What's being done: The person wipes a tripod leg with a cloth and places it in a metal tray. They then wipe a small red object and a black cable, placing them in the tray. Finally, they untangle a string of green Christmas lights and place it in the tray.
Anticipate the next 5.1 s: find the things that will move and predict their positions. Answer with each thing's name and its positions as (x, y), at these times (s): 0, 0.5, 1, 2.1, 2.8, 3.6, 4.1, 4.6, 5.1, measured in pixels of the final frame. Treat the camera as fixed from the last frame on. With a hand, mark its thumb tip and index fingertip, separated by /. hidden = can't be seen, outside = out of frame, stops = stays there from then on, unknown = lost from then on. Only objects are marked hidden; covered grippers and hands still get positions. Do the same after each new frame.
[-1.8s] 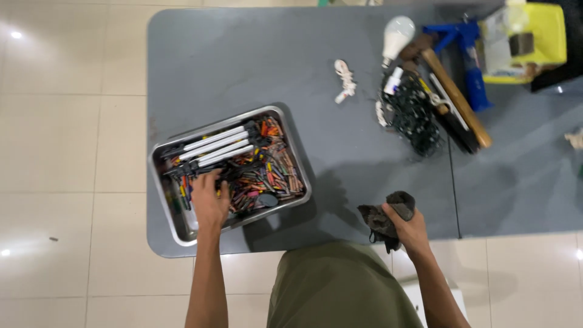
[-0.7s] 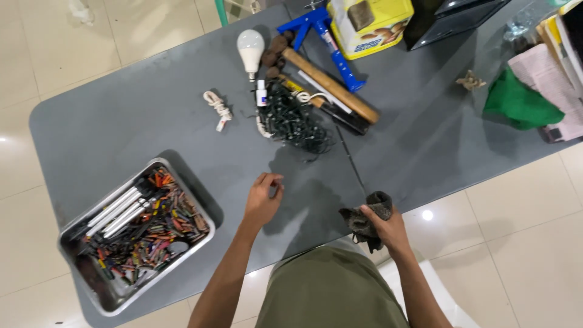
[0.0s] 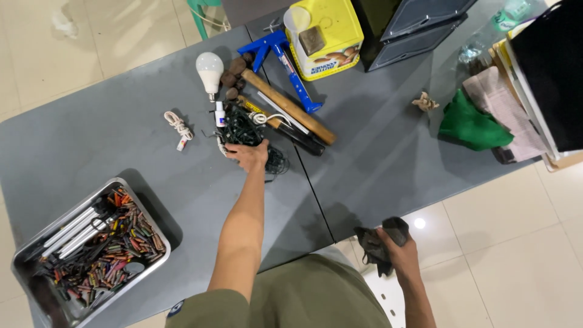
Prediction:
dark gray cloth: (381, 243) (369, 221) (319, 242) hidden (88, 322) stops
green Christmas lights bundle: (250, 137) (213, 148) (156, 186) (216, 237) (247, 222) (176, 238) (184, 244) (194, 327) (187, 255)
left hand: (267, 140)/(225, 145) (202, 160)/(206, 153) (138, 200)/(165, 185) (103, 264)/(104, 261) (86, 280)/(88, 264) (194, 266)/(184, 240) (177, 267)/(179, 248) outside/(169, 299) (198, 284)/(181, 265)
right hand: (380, 231)/(385, 228) (369, 204)/(375, 202) (327, 219)/(334, 216) (251, 212)/(225, 203) (291, 205)/(262, 188) (197, 259)/(194, 231) (219, 264)/(220, 268) (216, 270)/(220, 253) (174, 277)/(189, 263)

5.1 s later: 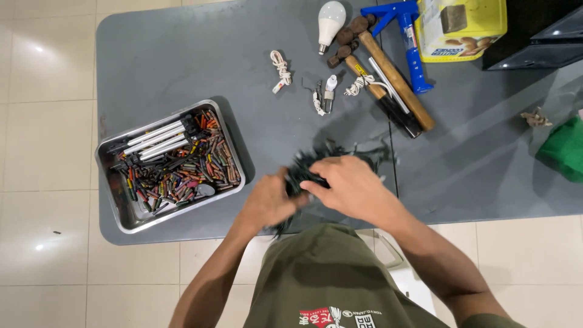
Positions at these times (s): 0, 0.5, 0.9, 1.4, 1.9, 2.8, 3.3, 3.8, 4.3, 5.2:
green Christmas lights bundle: (312, 175) (288, 145) (304, 166) (315, 187) (288, 149) (286, 174) (316, 191) (307, 158) (299, 171) (298, 176)
left hand: (308, 207)/(287, 187) (280, 157)/(278, 151) (271, 178)/(289, 167) (309, 211)/(291, 189) (296, 161)/(274, 158) (258, 187)/(271, 171) (303, 212)/(294, 190) (302, 175)/(293, 167) (290, 177)/(290, 178) (283, 181)/(275, 170)
right hand: (305, 189)/(319, 182) (320, 177)/(314, 172) (331, 189)/(335, 189) (323, 174)/(328, 164) (330, 168)/(334, 169) (337, 180)/(338, 183) (340, 171)/(340, 156) (350, 161)/(346, 153) (323, 177)/(324, 169) (317, 181)/(317, 176)

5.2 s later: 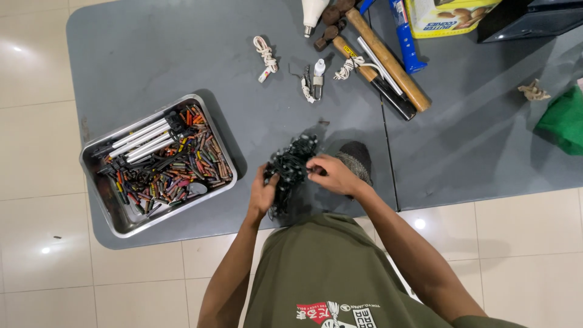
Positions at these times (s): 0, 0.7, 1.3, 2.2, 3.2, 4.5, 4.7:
left hand: (276, 175)/(268, 164) (286, 183)/(277, 165) (281, 172)/(275, 168) (283, 167)/(276, 168) (282, 174)/(282, 174) (287, 176)/(281, 157) (289, 176)/(284, 157)
right hand: (310, 174)/(310, 169) (296, 166)/(296, 161) (294, 183)/(288, 173) (297, 182)/(285, 170) (292, 174)/(296, 166) (293, 169)/(292, 164) (294, 169)/(293, 164)

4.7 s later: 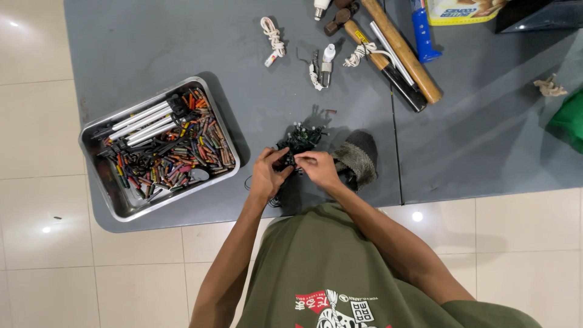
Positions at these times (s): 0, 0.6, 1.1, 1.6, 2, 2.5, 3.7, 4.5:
dark gray cloth: (357, 159) (357, 159) (357, 159) (357, 159) (357, 159) (352, 157) (339, 122) (366, 130)
green Christmas lights bundle: (294, 152) (294, 152) (294, 151) (293, 154) (293, 157) (299, 154) (316, 145) (332, 138)
left hand: (293, 169)/(287, 149) (287, 169)/(287, 148) (289, 170)/(287, 148) (292, 163)/(293, 151) (282, 155)/(279, 145) (305, 179)/(279, 142) (323, 164)/(306, 140) (316, 160)/(304, 131)
right hand: (297, 162)/(297, 156) (296, 162)/(297, 156) (296, 163)/(301, 153) (299, 161)/(302, 151) (298, 158)/(307, 148) (336, 172)/(342, 151) (335, 122)/(336, 108) (368, 120)/(340, 118)

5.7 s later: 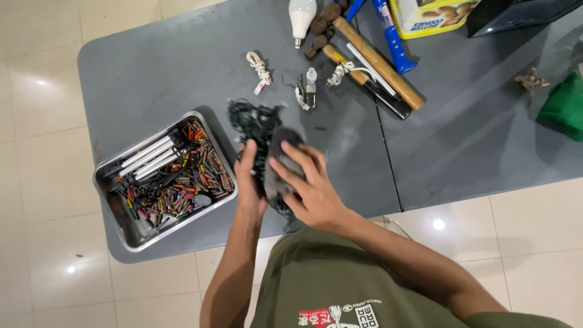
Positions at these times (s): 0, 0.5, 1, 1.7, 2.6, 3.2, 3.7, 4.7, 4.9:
dark gray cloth: (284, 166) (330, 162) (270, 196) (278, 201) (280, 201) (284, 204) (320, 197) (442, 167) (409, 159)
green Christmas lights bundle: (258, 146) (298, 159) (248, 161) (184, 201) (181, 187) (175, 184) (163, 194) stops
small coiled white cable: (302, 98) (302, 98) (302, 98) (302, 98) (302, 98) (302, 98) (302, 98) (295, 104) (291, 117)
small silver padlock: (311, 93) (311, 93) (311, 93) (311, 93) (311, 93) (311, 93) (311, 93) (309, 98) (305, 108)
left hand: (252, 141)/(265, 134) (276, 150)/(280, 142) (227, 167)/(262, 160) (130, 224)/(158, 202) (183, 201)/(169, 176) (175, 190)/(169, 176) (206, 162)/(197, 147) (297, 111)/(293, 101) (290, 122)/(287, 113)
right hand: (288, 188)/(274, 160) (328, 159)/(315, 157) (282, 218)/(258, 195) (280, 212)/(261, 196) (273, 198)/(270, 190) (281, 202)/(277, 195) (331, 183)/(323, 183) (478, 154)/(447, 148) (441, 145)/(416, 140)

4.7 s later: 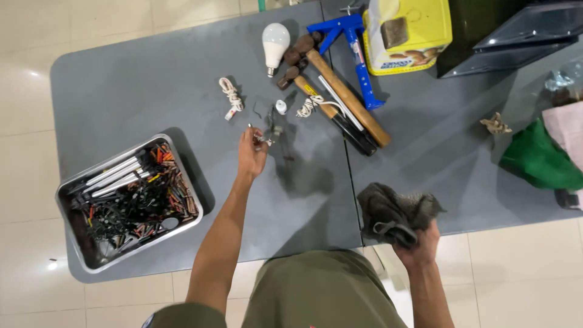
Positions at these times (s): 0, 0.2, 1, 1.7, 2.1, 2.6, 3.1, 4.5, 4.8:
dark gray cloth: (397, 214) (367, 203) (287, 223) (252, 225) (250, 219) (274, 219) (285, 221) (260, 237) (253, 231)
small coiled white cable: (261, 138) (251, 156) (221, 217) (219, 229) (218, 236) (245, 231) (273, 226) (242, 230) (232, 235)
small silver padlock: (276, 133) (270, 143) (246, 185) stops
left hand: (264, 144)/(260, 135) (251, 160)/(248, 151) (230, 223)/(231, 205) (230, 253)/(222, 234) (213, 251)/(206, 242) (220, 261)/(216, 246) (269, 254)/(265, 241) (257, 235)/(248, 222) (227, 227)/(221, 216)
right hand: (428, 207)/(401, 198) (395, 194)/(373, 186) (305, 222)/(291, 198) (246, 219)/(251, 213) (260, 207)/(247, 203) (270, 208)/(264, 208) (295, 208)/(275, 206) (263, 254)/(251, 220) (253, 243)/(252, 209)

